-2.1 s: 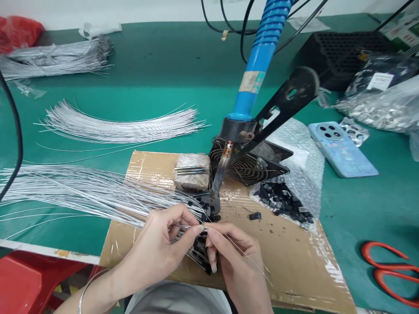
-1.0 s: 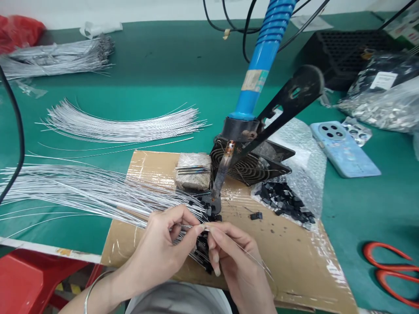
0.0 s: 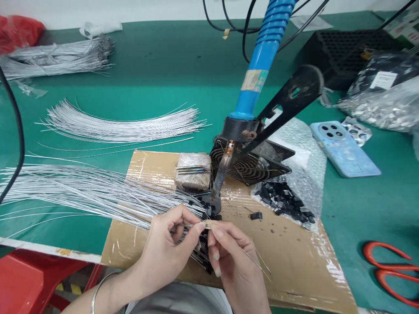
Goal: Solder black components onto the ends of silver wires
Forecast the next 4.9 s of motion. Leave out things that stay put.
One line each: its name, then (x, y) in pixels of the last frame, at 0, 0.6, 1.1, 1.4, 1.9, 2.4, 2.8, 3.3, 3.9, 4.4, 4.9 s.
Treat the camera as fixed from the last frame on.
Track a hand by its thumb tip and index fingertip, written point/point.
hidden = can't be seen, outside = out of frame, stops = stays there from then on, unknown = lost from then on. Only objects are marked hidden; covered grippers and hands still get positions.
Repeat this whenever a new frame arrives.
thin solder wire: (244, 250) (244, 253) (245, 251) (245, 251) (247, 248) (247, 251) (244, 251) (292, 251) (289, 248) (271, 248) (259, 248)
small black component: (259, 215) (259, 215) (259, 215) (259, 215) (259, 215) (259, 215) (259, 215) (259, 215) (258, 213) (233, 221) (218, 218)
left hand: (200, 223)/(197, 235) (199, 220)/(198, 232) (200, 221)/(202, 233) (198, 222)/(201, 235) (197, 224)/(201, 235) (197, 221)/(201, 235) (199, 221)/(203, 237) (198, 216)/(200, 223) (198, 217)/(203, 223) (199, 216)/(199, 225) (202, 217)/(204, 227)
right hand: (213, 226)/(205, 226) (210, 225)/(205, 226) (214, 226)/(208, 227) (214, 227)/(207, 228) (214, 228)/(209, 236) (216, 227)/(208, 231) (217, 227)/(208, 229) (270, 222)/(259, 216) (261, 217)/(259, 218) (234, 219)/(232, 218) (220, 218)/(217, 217)

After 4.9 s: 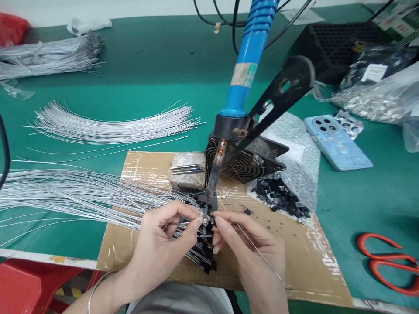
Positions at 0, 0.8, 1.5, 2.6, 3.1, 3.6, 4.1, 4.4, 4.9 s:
thin solder wire: (255, 248) (252, 247) (251, 247) (256, 239) (249, 254) (251, 245) stops
pair of silver wires: (121, 210) (123, 211) (124, 211) (126, 209) (126, 205) (126, 200) stops
small black component: (213, 220) (210, 220) (211, 220) (208, 215) (209, 207) (208, 199) stops
left hand: (197, 218)/(199, 229) (203, 220)/(204, 231) (204, 221)/(207, 232) (202, 216)/(204, 227) (200, 209)/(204, 218) (199, 201)/(203, 208) stops
right hand: (216, 218)/(213, 217) (212, 218)/(210, 219) (213, 218)/(211, 220) (244, 226)/(233, 203) (231, 222)/(233, 246) (228, 211)/(233, 234) stops

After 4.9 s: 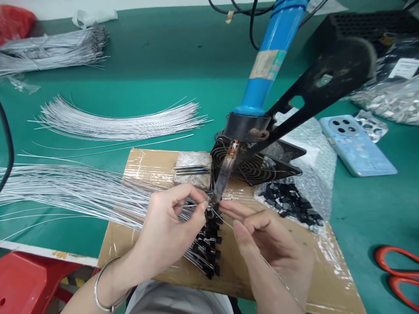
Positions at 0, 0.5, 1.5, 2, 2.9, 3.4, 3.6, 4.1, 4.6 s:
thin solder wire: (260, 255) (257, 258) (255, 261) (255, 261) (254, 259) (253, 258) (254, 259) (252, 260) (250, 259)
right hand: (235, 217)/(240, 241) (234, 219)/(239, 244) (232, 221)/(237, 244) (229, 222)/(235, 245) (228, 221)/(234, 243) (227, 222)/(233, 242) (228, 222)/(233, 242) (226, 224)/(232, 241) (226, 222)/(229, 238)

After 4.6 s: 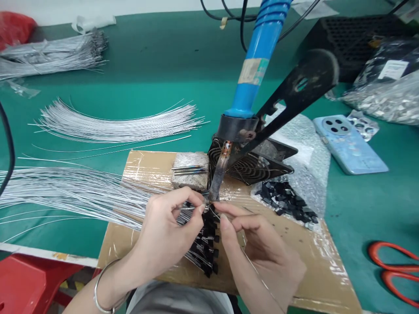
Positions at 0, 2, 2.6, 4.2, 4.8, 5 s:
thin solder wire: (245, 256) (312, 234) (300, 227) (234, 270) (244, 262) (241, 262)
pair of silver wires: hidden hidden (122, 138) (115, 201) stops
left hand: (197, 208)/(203, 216) (165, 186)/(172, 183) (148, 137)/(157, 144) (143, 220)/(133, 225) (146, 220)/(140, 232) (154, 222)/(155, 223)
right hand: (223, 220)/(226, 235) (344, 235)/(302, 228) (317, 222)/(291, 221) (197, 258)/(192, 263) (204, 236)/(211, 256) (202, 239)/(207, 259)

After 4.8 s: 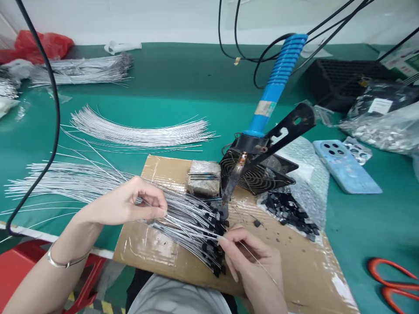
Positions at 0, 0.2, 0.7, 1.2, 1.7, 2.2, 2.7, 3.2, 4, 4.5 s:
thin solder wire: (254, 257) (252, 257) (250, 255) (252, 254) (252, 253) (252, 251) (252, 246) (253, 248) stops
pair of silver wires: (141, 195) (140, 195) (140, 204) (142, 199) (142, 200) stops
left hand: (169, 213)/(162, 224) (174, 217)/(173, 219) (210, 231)/(203, 239) (212, 230)/(206, 233) (217, 233)/(206, 234) (211, 226)/(203, 236) (211, 229)/(204, 239) (213, 232)/(203, 237) (210, 226)/(206, 237) (212, 222)/(207, 231)
right hand: (218, 233)/(223, 253) (216, 236)/(220, 254) (238, 233)/(217, 237) (221, 230)/(216, 237) (227, 231)/(216, 229) (223, 229)/(215, 232) (225, 230)/(219, 238) (225, 232)/(214, 234) (225, 230)/(218, 236) (225, 228)/(216, 227)

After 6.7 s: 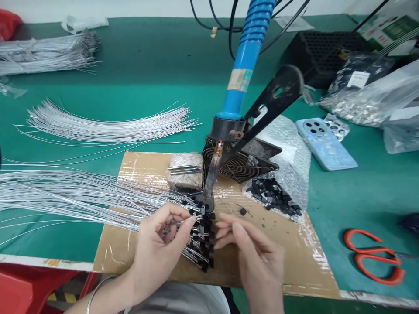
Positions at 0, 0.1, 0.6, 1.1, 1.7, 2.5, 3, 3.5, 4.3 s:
thin solder wire: (252, 242) (275, 246) (270, 245) (262, 248) (246, 252) (246, 252) (244, 253) (243, 254) (241, 256)
pair of silver wires: (117, 207) (118, 207) (117, 207) (119, 208) (123, 212) (124, 213) (124, 213) (124, 213) (124, 207)
small black component: (243, 211) (243, 211) (249, 209) (227, 219) (211, 222) (211, 222) (210, 223) (211, 223) (209, 210)
left hand: (191, 219)/(193, 226) (191, 218)/(194, 221) (192, 218)/(194, 225) (194, 216)/(195, 224) (201, 221)/(203, 233) (201, 222)/(203, 232) (202, 224)/(203, 233) (201, 223)/(201, 234) (200, 211)/(201, 220)
right hand: (231, 222)/(224, 217) (239, 217)/(243, 211) (252, 211)/(249, 213) (229, 215)/(224, 214) (212, 219)/(207, 221) (211, 218)/(208, 222) (210, 220)/(206, 223) (219, 220)/(208, 217) (229, 227)/(230, 249)

